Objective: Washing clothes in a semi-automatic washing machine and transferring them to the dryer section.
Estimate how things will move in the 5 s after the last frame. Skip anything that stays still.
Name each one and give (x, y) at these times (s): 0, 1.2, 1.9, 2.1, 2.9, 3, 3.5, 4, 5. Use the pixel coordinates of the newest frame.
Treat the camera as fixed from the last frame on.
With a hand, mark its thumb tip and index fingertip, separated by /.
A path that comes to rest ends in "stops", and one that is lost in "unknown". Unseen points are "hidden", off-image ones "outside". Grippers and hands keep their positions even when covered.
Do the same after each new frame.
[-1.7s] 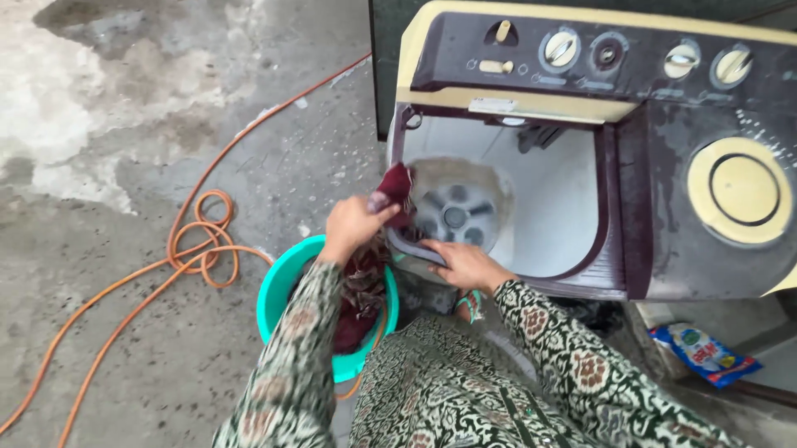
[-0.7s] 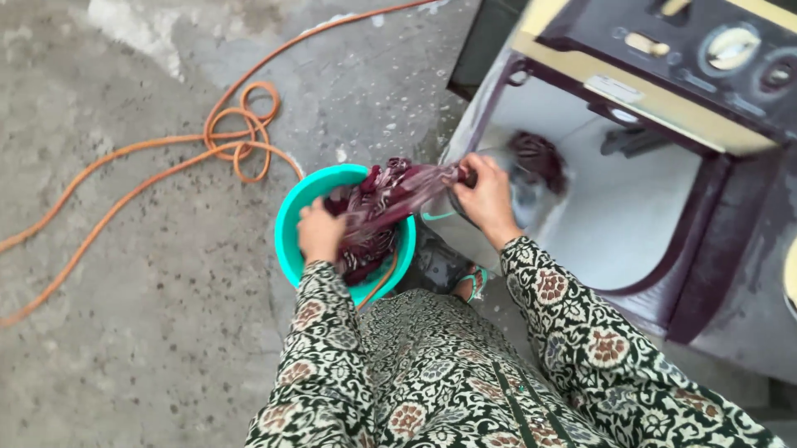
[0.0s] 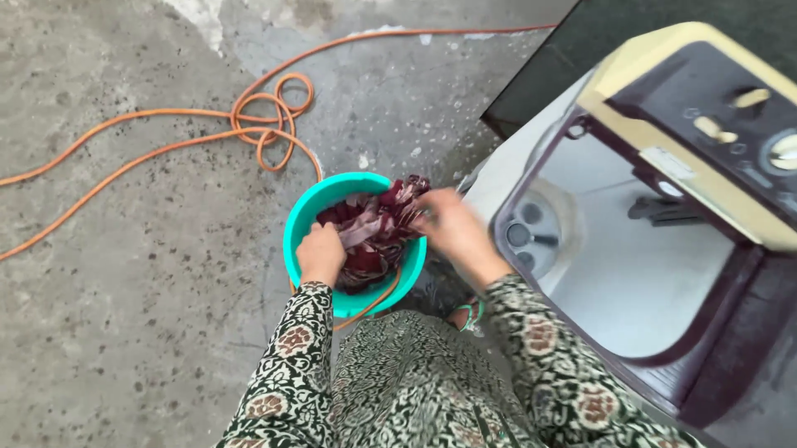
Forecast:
large maroon patterned garment: (377, 227) (382, 258) (372, 224) (360, 233) stops
small maroon garment with white chevrons: (608, 239) (608, 239) (608, 239) (608, 239) (608, 239) (608, 239) (608, 239) (608, 239) (462, 241)
left hand: (340, 237)/(337, 229) (431, 212)/(429, 209) (359, 235)/(351, 239) (357, 225)/(342, 234) (504, 189)/(504, 171) (530, 186)/(531, 167) (513, 235)/(515, 228) (517, 227)/(516, 208) (509, 229)/(493, 233)
right hand: (414, 218)/(423, 201) (501, 196)/(512, 187) (458, 169)/(463, 167) (454, 168)/(453, 169) (536, 156)/(538, 155) (547, 206)/(549, 203) (739, 189)/(762, 189) (750, 168)/(780, 153) (463, 259)/(465, 234)

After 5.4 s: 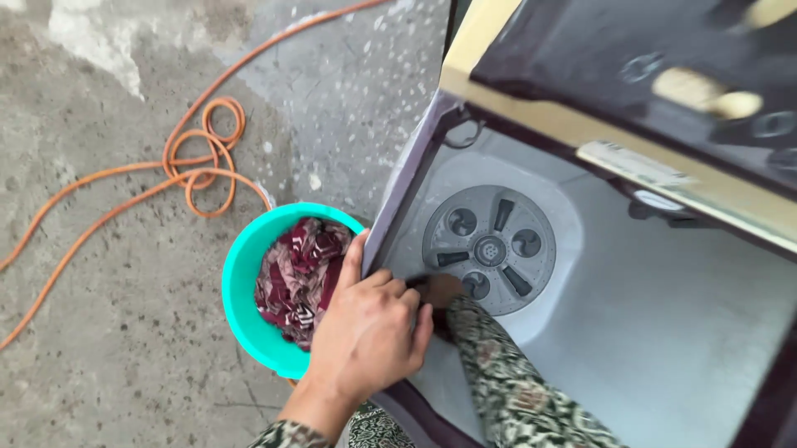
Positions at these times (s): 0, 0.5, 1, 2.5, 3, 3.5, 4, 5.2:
small maroon garment with white chevrons: (426, 299) (544, 241) (767, 284) (259, 330) (246, 309) (246, 309) (246, 309) hidden
orange hose: (203, 159) (203, 159) (203, 159) (203, 159) (203, 159) (375, 368) (239, 354) (574, 141)
left hand: (427, 311)/(403, 321) (482, 256)/(464, 207) (688, 207)/(699, 168) (262, 366)/(269, 347) (343, 357)/(343, 352) (390, 351)/(382, 339) (129, 439)/(134, 409) (712, 442)/(660, 344)
right hand: (417, 294)/(412, 284) (534, 278)/(541, 225) outside (322, 361)/(309, 333) (341, 319)/(339, 309) (389, 336)/(387, 332) (306, 324)/(319, 259) (795, 303)/(765, 281)

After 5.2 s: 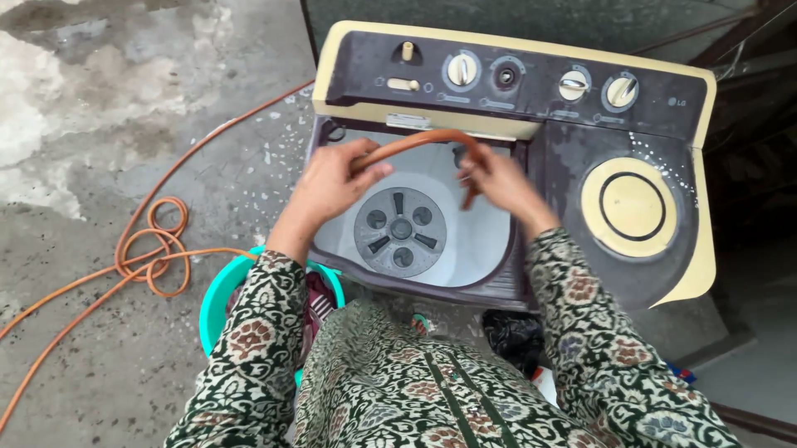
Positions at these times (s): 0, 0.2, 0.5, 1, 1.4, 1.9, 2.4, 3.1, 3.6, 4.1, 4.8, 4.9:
orange hose: (398, 146) (395, 138) (400, 143) (416, 145) (395, 132) (351, 112) (305, 114) (342, 156) stops
cream wash/drain selector knob: (573, 85) (573, 85) (573, 85) (573, 85) (573, 85) (573, 85) (573, 85) (573, 85) (581, 92) (622, 100) stops
left hand: (388, 172)/(376, 159) (384, 151)/(373, 140) (387, 152)/(376, 138) (395, 161)/(395, 143) (373, 147)/(376, 129) (327, 125)/(332, 103) (301, 121)/(297, 110) (371, 209)/(379, 187) (382, 254)/(385, 247) (445, 251)/(449, 248) (646, 376)/(648, 377) (653, 389)/(656, 389)
right hand: (465, 163)/(462, 163) (426, 170)/(424, 164) (443, 151)/(442, 138) (475, 165)/(477, 157) (450, 168)/(451, 149) (431, 199)/(423, 198) (438, 186)/(434, 185) (552, 112)/(564, 114) (575, 111)/(590, 85) (489, 229)/(490, 222) (671, 398)/(670, 390) (678, 406)/(680, 397)

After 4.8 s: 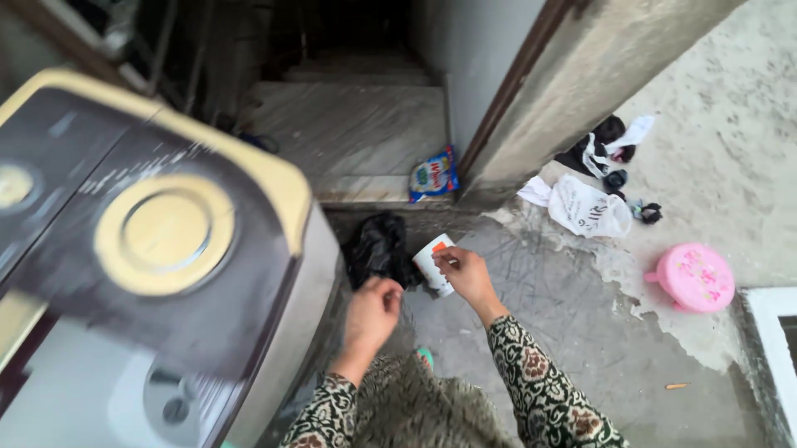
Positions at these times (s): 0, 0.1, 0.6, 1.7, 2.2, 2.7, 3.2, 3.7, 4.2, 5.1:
blue Wheel detergent bag: (433, 175) (433, 175) (433, 175) (452, 172) (419, 298) (155, 443) (105, 409) (82, 371) (161, 310) (186, 291)
left hand: (396, 292)/(397, 290) (416, 282)/(418, 279) (449, 205)/(453, 184) (429, 185)/(435, 163) (322, 312)/(359, 265) outside outside outside stops
right hand: (436, 260)/(433, 255) (452, 249)/(447, 240) (457, 224)/(456, 213) (472, 225)/(449, 236) (432, 264)/(392, 276) (286, 349)/(262, 331) (198, 374)/(180, 334) (171, 351)/(160, 308) (230, 310)/(218, 264) (250, 294)/(249, 246)

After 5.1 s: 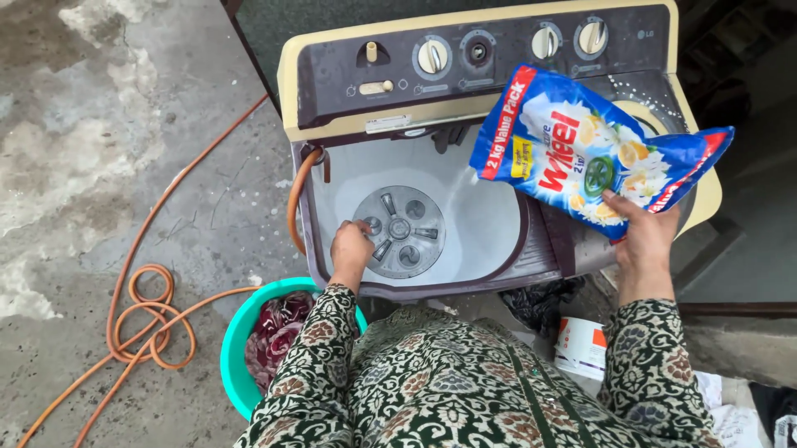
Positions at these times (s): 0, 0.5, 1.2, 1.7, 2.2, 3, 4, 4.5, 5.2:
cream wash timer knob: (432, 56) (432, 56) (432, 56) (442, 47) (447, 48) (446, 37) (446, 37) (446, 37) hidden
blue Wheel detergent bag: (592, 152) (519, 124) (569, 142) (579, 131) (566, 125) (555, 146) (671, 196) (711, 271) (674, 247)
left hand: (363, 238)/(368, 231) (364, 240)/(369, 235) (370, 225)/(373, 219) (447, 60)/(428, 50) (444, 57)/(443, 52) (367, 233)/(368, 230) (624, 229)/(621, 199) (642, 249)/(649, 223) (635, 267)/(634, 257)
right hand: (607, 194)/(638, 166) (540, 174)/(568, 146) (587, 183)/(615, 155) (590, 187)/(591, 169) (577, 185)/(572, 168) (572, 192)/(592, 168) (724, 245)/(776, 243) (775, 282)/(782, 290) (692, 245)/(696, 252)

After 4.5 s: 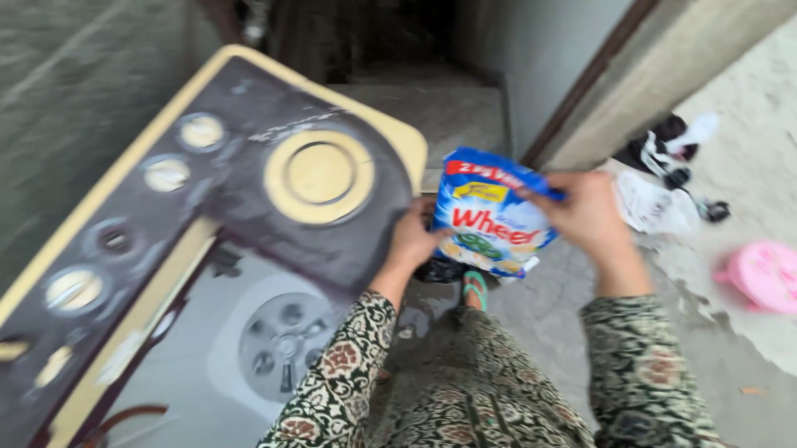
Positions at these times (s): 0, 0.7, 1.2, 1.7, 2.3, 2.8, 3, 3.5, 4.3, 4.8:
blue Wheel detergent bag: (492, 214) (487, 170) (454, 130) (454, 130) (454, 130) hidden hidden hidden hidden hidden
bundle of black and white clothes: (666, 144) (666, 144) (666, 144) (666, 144) (666, 144) (666, 144) (666, 144) (666, 144) (700, 93) (663, 127)
bunch of dark socks: (700, 202) (700, 202) (700, 202) (700, 202) (700, 202) (700, 202) (700, 202) (700, 202) (723, 245) (726, 161)
left hand: (448, 230)/(433, 205) (470, 229)/(463, 220) (441, 245)/(434, 237) (488, 205)/(485, 203) (660, 173)/(654, 174) (608, 182)/(606, 181) (590, 177)/(586, 176) (560, 182)/(563, 171) (645, 154)/(667, 139) (619, 168)/(616, 156)
right hand: (523, 197)/(536, 192) (495, 157)/(504, 157) (477, 187)/(474, 186) (541, 177)/(536, 171) (707, 174)/(701, 170) (722, 182)/(712, 183) (702, 193)/(697, 192) (680, 196)/(694, 173) (682, 252)/(717, 235) (705, 180)/(720, 149)

